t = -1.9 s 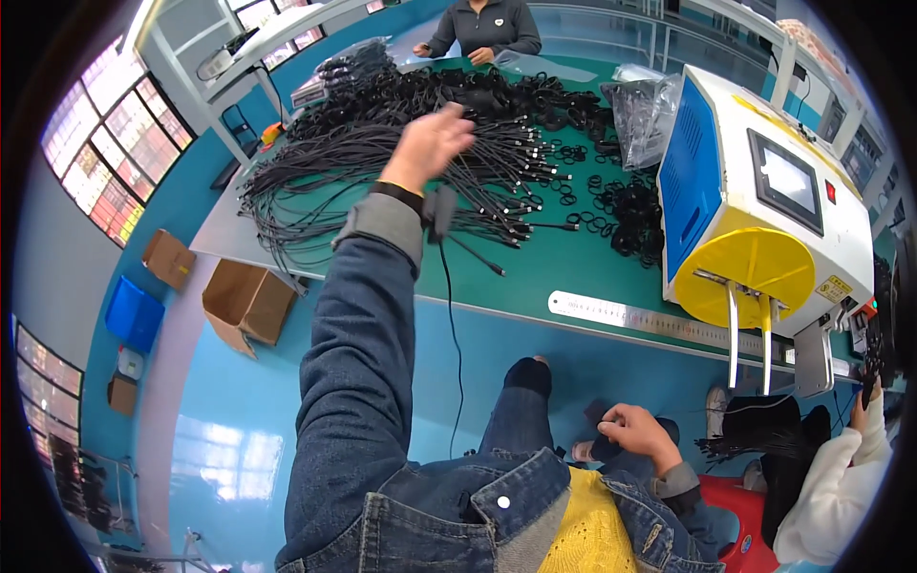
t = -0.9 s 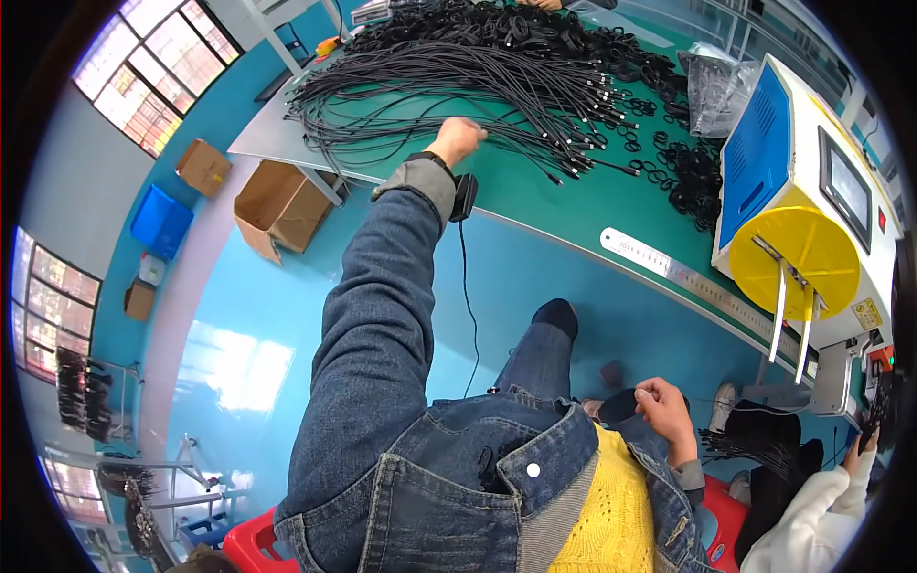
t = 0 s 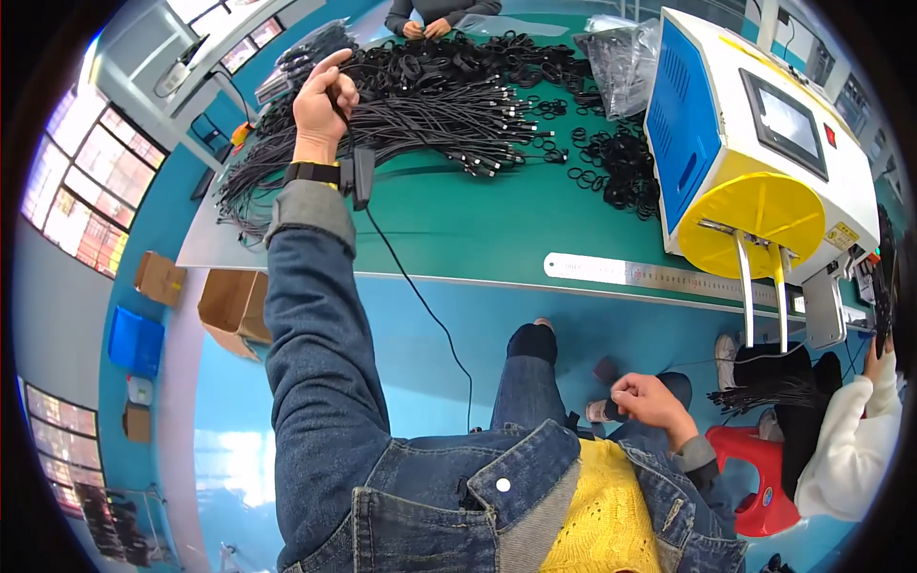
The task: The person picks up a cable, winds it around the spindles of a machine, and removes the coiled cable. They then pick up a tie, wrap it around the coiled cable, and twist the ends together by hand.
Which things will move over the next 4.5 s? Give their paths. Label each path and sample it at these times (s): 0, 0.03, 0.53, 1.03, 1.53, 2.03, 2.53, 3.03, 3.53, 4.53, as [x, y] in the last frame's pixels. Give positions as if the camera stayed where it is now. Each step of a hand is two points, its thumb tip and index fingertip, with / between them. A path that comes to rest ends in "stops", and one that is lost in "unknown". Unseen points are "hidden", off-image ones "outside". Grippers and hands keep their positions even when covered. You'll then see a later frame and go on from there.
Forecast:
small bunch of black cables: [338, 106] [341, 99] [324, 144] [265, 251] [354, 292] [329, 241] [351, 131] hidden hidden hidden
black cable: hidden hidden hidden hidden hidden hidden hidden hidden [400, 286] [588, 290]
left hand: [335, 61]/[357, 48] [336, 59]/[359, 46] [396, 122]/[434, 109] [409, 177]/[430, 153] [317, 252]/[334, 251] [173, 240]/[176, 238] [227, 156]/[233, 153] [408, 163]/[416, 152] [537, 352]/[552, 316] [743, 270]/[745, 260]
right hand: [619, 394]/[619, 395] [613, 384]/[613, 384] [463, 132]/[493, 82] [467, 186]/[480, 155] [480, 253]/[465, 263] [535, 193]/[520, 217] [489, 142]/[497, 145] [464, 136]/[449, 121] [589, 360]/[591, 351] [765, 277]/[770, 270]

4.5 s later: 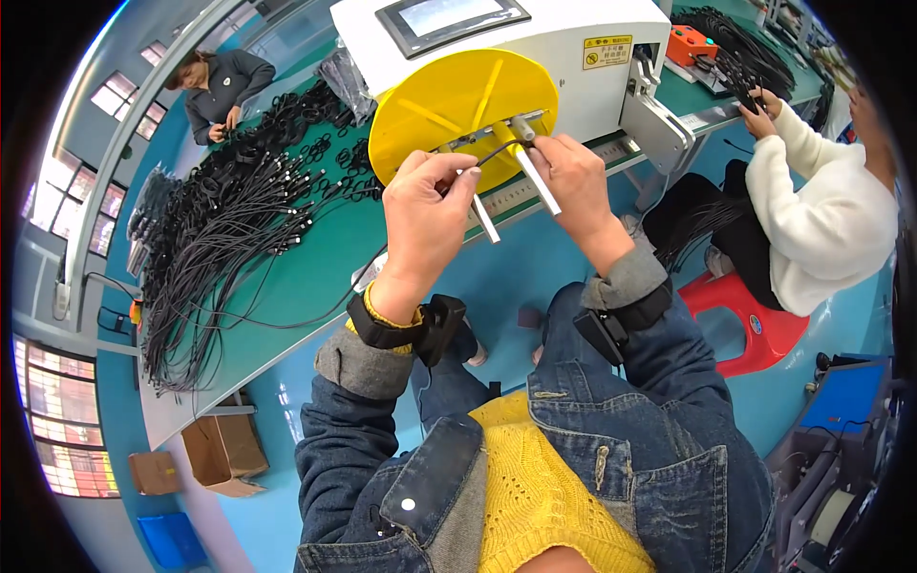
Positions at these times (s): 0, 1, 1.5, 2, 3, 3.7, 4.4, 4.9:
black cable: [344, 298] [348, 287] [485, 177] [510, 166] [516, 183] [560, 275] [468, 360] [464, 344]
left hand: [473, 175]/[470, 165] [442, 187]/[439, 169] [457, 224]/[451, 200] [504, 199]/[504, 165] [503, 199]/[484, 166] [556, 306]/[535, 292] [490, 351]/[484, 367] [478, 338]/[480, 358]
right hand: [530, 156]/[532, 145] [570, 277]/[574, 278] unknown

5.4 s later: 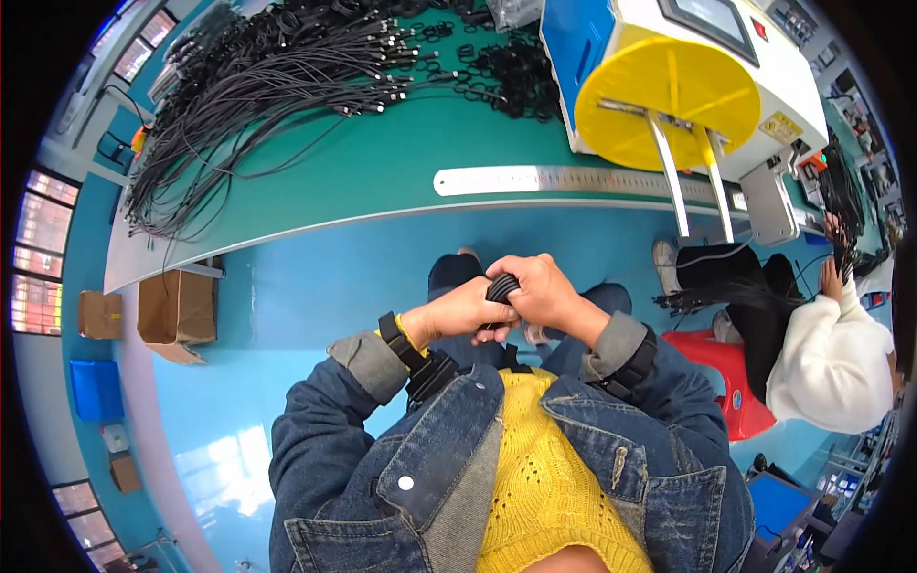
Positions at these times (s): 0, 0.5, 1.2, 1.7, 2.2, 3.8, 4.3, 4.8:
black cable: [500, 294] [414, 250] [403, 226] [467, 231] [522, 269] [295, 9] hidden hidden
black elastic tie: hidden hidden [467, 96] [504, 243] [556, 261] hidden hidden hidden
black cable: hidden hidden hidden hidden hidden hidden [314, 148] [276, 156]
left hand: [519, 318]/[513, 322] [441, 263]/[434, 269] [429, 227]/[432, 233] [496, 239]/[500, 244] [541, 291]/[536, 297] [289, 28]/[301, 35] [423, 79]/[422, 67] [382, 36]/[383, 32]
right hand: [501, 291]/[495, 276] [460, 125]/[452, 118] [475, 98]/[469, 105] [520, 251]/[513, 256] [561, 282]/[547, 244] [547, 309]/[551, 306] [549, 309]/[553, 306] [563, 313]/[564, 308]

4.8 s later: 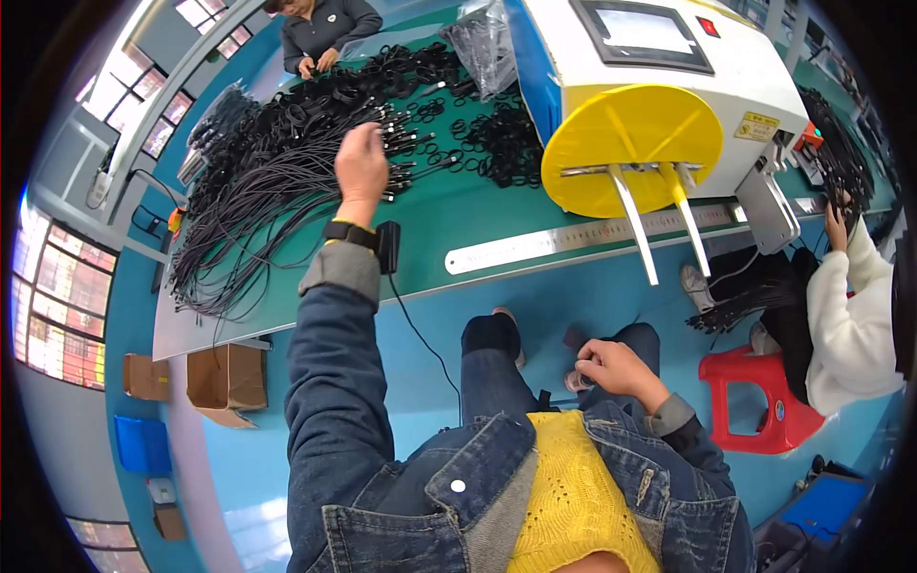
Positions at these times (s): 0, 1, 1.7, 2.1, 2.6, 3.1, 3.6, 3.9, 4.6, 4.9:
black cable: [308, 251] [432, 301] [447, 303] [493, 282] [660, 221] [677, 216] [672, 218] [673, 232] [600, 339] [541, 362]
left hand: [380, 133]/[381, 128] [631, 203]/[629, 198] [602, 203]/[603, 186] [614, 233]/[618, 208] [618, 254]/[621, 227] [671, 251]/[683, 220] [663, 235]/[645, 179] [671, 247]/[656, 229] [593, 346]/[586, 333] [546, 322]/[566, 348]
right hand: [582, 364]/[584, 359] [691, 221]/[697, 209] [665, 323]/[663, 321] [647, 338]/[645, 337] [653, 329]/[648, 329] [675, 253]/[682, 240] [668, 243]/[685, 176] [663, 246]/[678, 200] [595, 332]/[601, 312] [545, 333]/[550, 324]

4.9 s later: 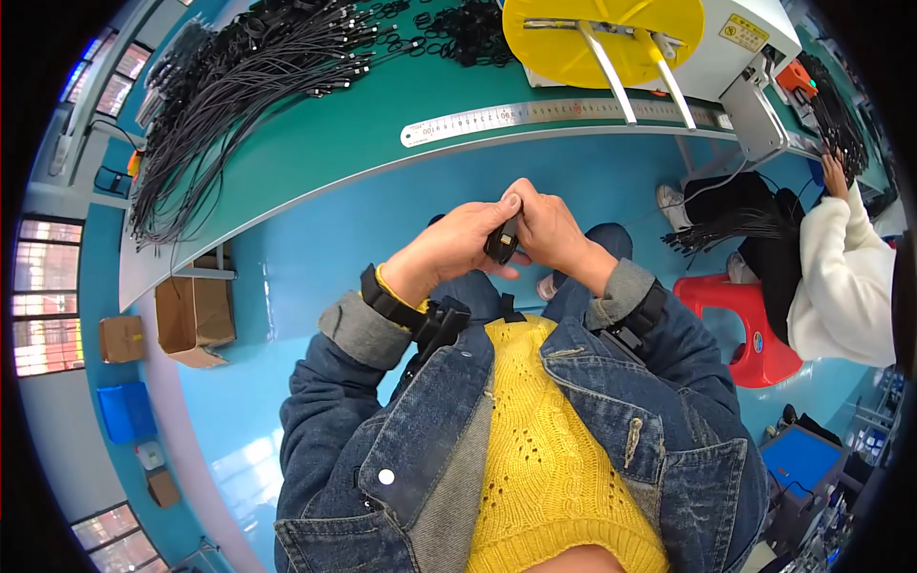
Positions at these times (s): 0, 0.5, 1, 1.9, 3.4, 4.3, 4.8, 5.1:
black cable: [503, 239] [511, 232] [489, 239] [365, 213] [475, 218] [466, 220] [457, 220] [418, 210]
black elastic tie: hidden hidden hidden hidden [484, 202] [466, 212] [459, 217] hidden
left hand: [507, 189]/[531, 224] [530, 242]/[514, 263] [507, 253]/[504, 260] [389, 220]/[382, 227] [502, 250]/[494, 244] [445, 172]/[501, 194] [445, 183]/[472, 210] [413, 177]/[437, 201]
right hand: [508, 210]/[512, 199] [509, 226]/[508, 219] [499, 231]/[495, 229] [387, 170]/[376, 161] [500, 216]/[477, 182] [470, 245]/[460, 170] [468, 256]/[462, 167] [500, 225]/[491, 163]

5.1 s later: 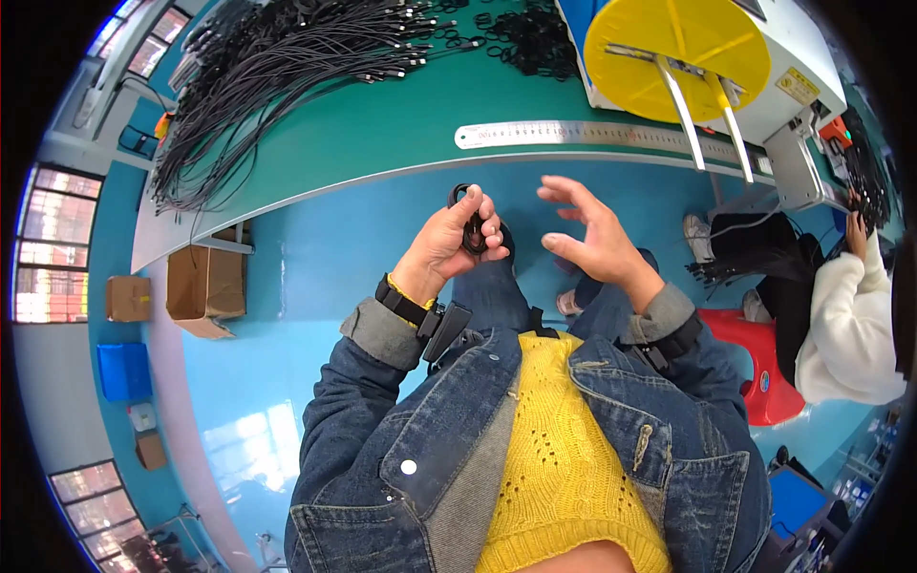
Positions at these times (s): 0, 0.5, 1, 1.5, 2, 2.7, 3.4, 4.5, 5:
black cable: [468, 219] [313, 14] hidden hidden hidden hidden hidden hidden hidden
black cable: hidden hidden [271, 145] [240, 142] [316, 181] [452, 203] [439, 186] [699, 119] [712, 124]
left hand: [468, 186]/[488, 213] [314, 33]/[332, 42] [339, 89]/[337, 86] [302, 56]/[299, 56] [458, 175]/[456, 166] [689, 144]/[703, 127] [665, 88]/[666, 77] [653, 140]/[664, 115] [714, 156]/[737, 134]
right hand: [548, 246]/[546, 184] [571, 285]/[563, 264] [570, 271]/[566, 256] [574, 274]/[568, 258] [637, 242]/[662, 191] [757, 188]/[768, 173] [708, 127]/[711, 125] [665, 238]/[659, 238] [708, 167]/[710, 163]

